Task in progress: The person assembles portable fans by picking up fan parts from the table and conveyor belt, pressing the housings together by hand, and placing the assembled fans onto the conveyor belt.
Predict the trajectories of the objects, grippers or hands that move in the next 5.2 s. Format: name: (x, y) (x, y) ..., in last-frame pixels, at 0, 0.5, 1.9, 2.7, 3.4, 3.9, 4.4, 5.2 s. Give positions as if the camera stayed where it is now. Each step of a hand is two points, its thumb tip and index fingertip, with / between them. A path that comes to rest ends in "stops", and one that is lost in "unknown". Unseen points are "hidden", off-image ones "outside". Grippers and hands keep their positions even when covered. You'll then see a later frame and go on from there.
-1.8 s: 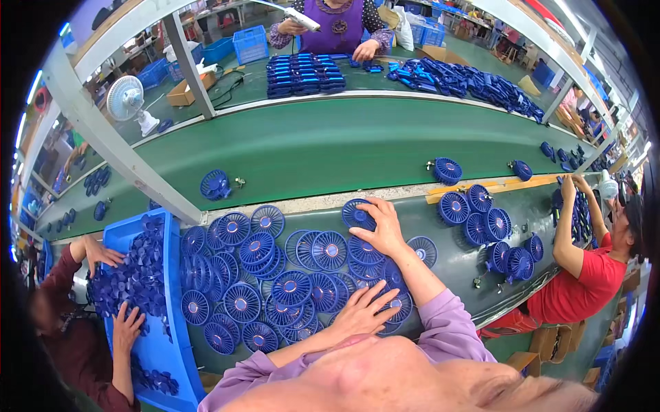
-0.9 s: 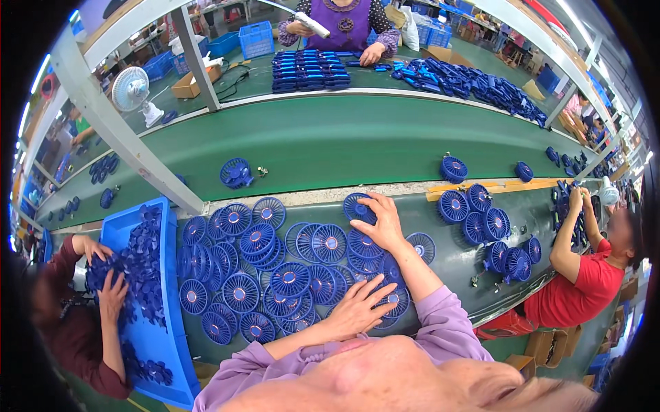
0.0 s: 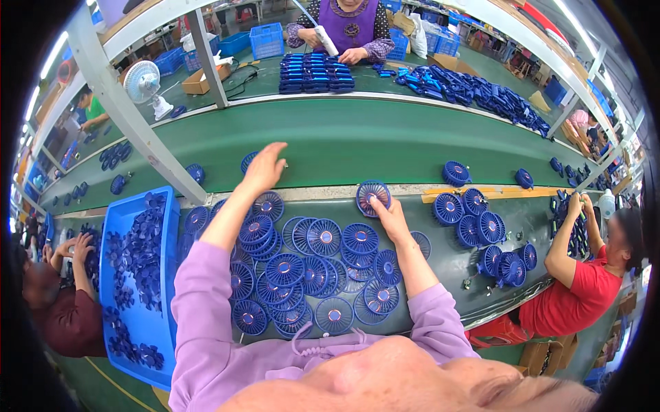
round blue fan grille: (372, 198) (375, 199) (317, 197) hidden hidden hidden hidden hidden
blue fan housing with wired circuit board: (252, 164) (271, 174) (308, 197) (436, 175) stops
round blue fan grille: (267, 206) (267, 206) (267, 206) (272, 205) (283, 177) (297, 186) (293, 179) hidden
blue fan housing with wired circuit board: (195, 173) (195, 173) (195, 173) (244, 173) (269, 181) (282, 189) (286, 183) (385, 173)
left hand: (284, 162)/(286, 146) (269, 160)/(271, 158) (302, 198)/(286, 178) (233, 171)/(231, 157) (261, 162)/(274, 157) (273, 176)/(284, 160) (301, 186)/(282, 170) (315, 244)/(314, 222)
right hand: (371, 199)/(365, 196) (369, 202)/(366, 197) (314, 213)/(315, 180) (288, 219)/(264, 189) (281, 201)/(280, 148) (295, 216)/(300, 155) (308, 188)/(296, 164) (393, 192)/(403, 168)

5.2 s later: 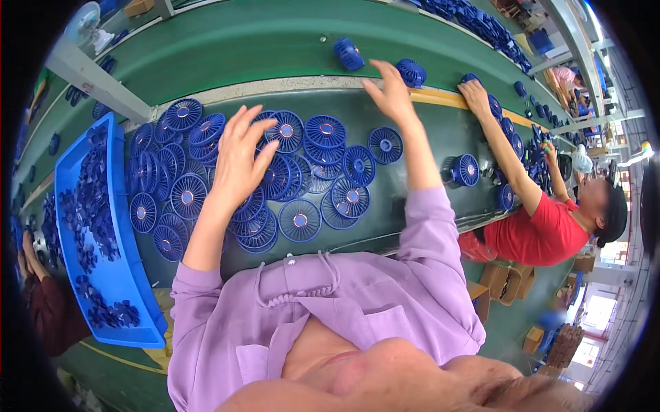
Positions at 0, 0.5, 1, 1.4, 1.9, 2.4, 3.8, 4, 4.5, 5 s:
round blue fan grille: (385, 145) (384, 141) (357, 156) (355, 110) (240, 86) (262, 89) (284, 62) (269, 78) (255, 84) (269, 71)
blue fan housing with wired circuit board: hidden hidden hidden hidden (107, 109) (107, 109) (249, 65) (265, 72) (247, 81) (261, 75)
left hand: (270, 143)/(268, 118) (305, 190)/(311, 153) (289, 219)/(289, 184) (278, 208)/(281, 176) (197, 145)/(184, 124) (195, 112)/(199, 99) (226, 57)/(245, 52) (234, 66)/(257, 56) (248, 88)/(240, 73) (264, 78)/(252, 61)
right hand: (358, 86)/(371, 62) (375, 156)/(387, 129) (349, 176)/(359, 144) (346, 116)/(348, 101) (237, 78)/(245, 80) (263, 78)/(273, 79) (287, 56)/(282, 38) (276, 68)/(270, 48) (263, 105)/(244, 69) (280, 83)/(261, 59)

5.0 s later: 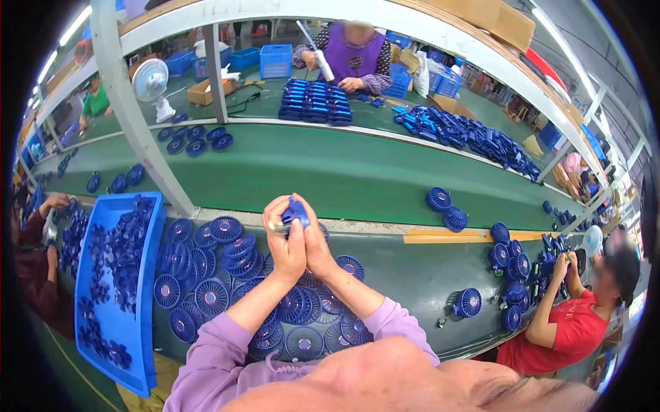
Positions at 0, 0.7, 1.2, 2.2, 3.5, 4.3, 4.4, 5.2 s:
blue fan housing with wired circuit board: (293, 215) (443, 205) stops
round blue fan grille: (319, 233) (319, 233) (321, 223) (323, 217) (330, 211) (341, 209) stops
blue fan housing with wired circuit board: hidden hidden hidden hidden hidden (180, 172) (180, 172) (226, 178)
left hand: (295, 217)/(288, 200) (259, 213)/(257, 198) (282, 242)/(279, 225) (283, 240)/(280, 223) (284, 330)/(334, 345) (281, 206)/(290, 203) (260, 181)/(260, 176) (219, 169)/(213, 165)
right hand: (307, 225)/(296, 197) (341, 204)/(350, 183) (314, 226)/(323, 205) (313, 231)/(321, 203) (315, 220)/(331, 197) (330, 215)/(341, 194) stops

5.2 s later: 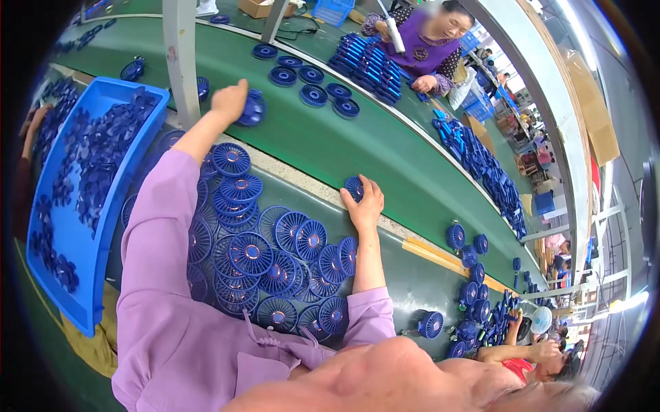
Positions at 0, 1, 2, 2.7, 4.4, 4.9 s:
blue fan housing with wired circuit board: (249, 107) (365, 193) (448, 198) stops
small stack of blue fan grilles: (342, 100) (342, 100) (357, 118) (355, 223) (331, 218) (331, 218)
small stack of blue fan grilles: (300, 77) (300, 77) (300, 77) (300, 77) (336, 97) (332, 207)
left hand: (243, 94)/(238, 87) (347, 178)/(346, 156) (296, 209)/(301, 197) (296, 206)/(301, 193) (295, 214)/(302, 199) (259, 160)/(255, 141)
right hand: (342, 191)/(361, 175) (354, 194)/(359, 160) (349, 123)/(367, 115) (364, 227)/(356, 211) (321, 105)/(336, 97) (334, 198)/(337, 188)

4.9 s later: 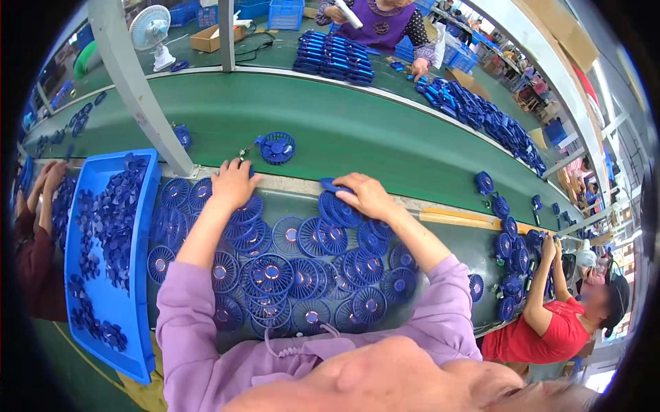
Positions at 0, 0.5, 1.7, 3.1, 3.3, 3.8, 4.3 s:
round blue fan grille: (336, 186) (327, 155) (270, 165) hidden hidden hidden hidden
blue fan housing with wired circuit board: (276, 147) (276, 147) (263, 169) (433, 180) stops
round blue fan grille: hidden hidden hidden (360, 200) (325, 181) (270, 212) (265, 176)
blue fan housing with wired circuit board: (180, 136) (180, 136) (180, 136) (256, 142) (295, 160) (280, 232) (284, 195)
left hand: (257, 179)/(248, 163) (248, 192)/(249, 168) (235, 158)/(253, 139) (244, 128)/(240, 127) (269, 138)/(280, 139) (240, 186)/(266, 176) (263, 181)/(255, 157)
right hand: (338, 191)/(338, 181) (333, 150)/(332, 146) (258, 186)/(269, 135) (361, 208)/(364, 191) (324, 184)/(328, 155) (259, 247)/(262, 188) (270, 180)/(268, 159)

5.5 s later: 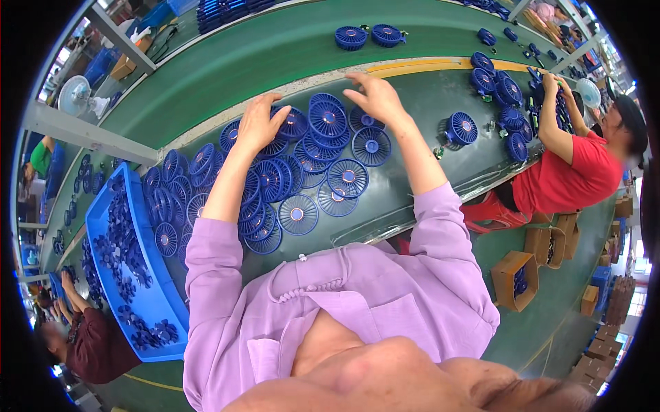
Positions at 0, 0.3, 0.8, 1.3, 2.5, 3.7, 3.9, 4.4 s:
round blue fan grille: (365, 117) (365, 117) (364, 133) (368, 116) (312, 95) stops
left hand: (284, 109)/(277, 104) (294, 129)/(291, 115) (329, 205)/(330, 194) (342, 216)/(345, 207) (342, 204)/(348, 195) stops
right hand: (340, 101)/(345, 75) (365, 138)/(367, 96) (362, 140)/(371, 125) (358, 127)/(364, 94) (307, 114)/(306, 86) stops

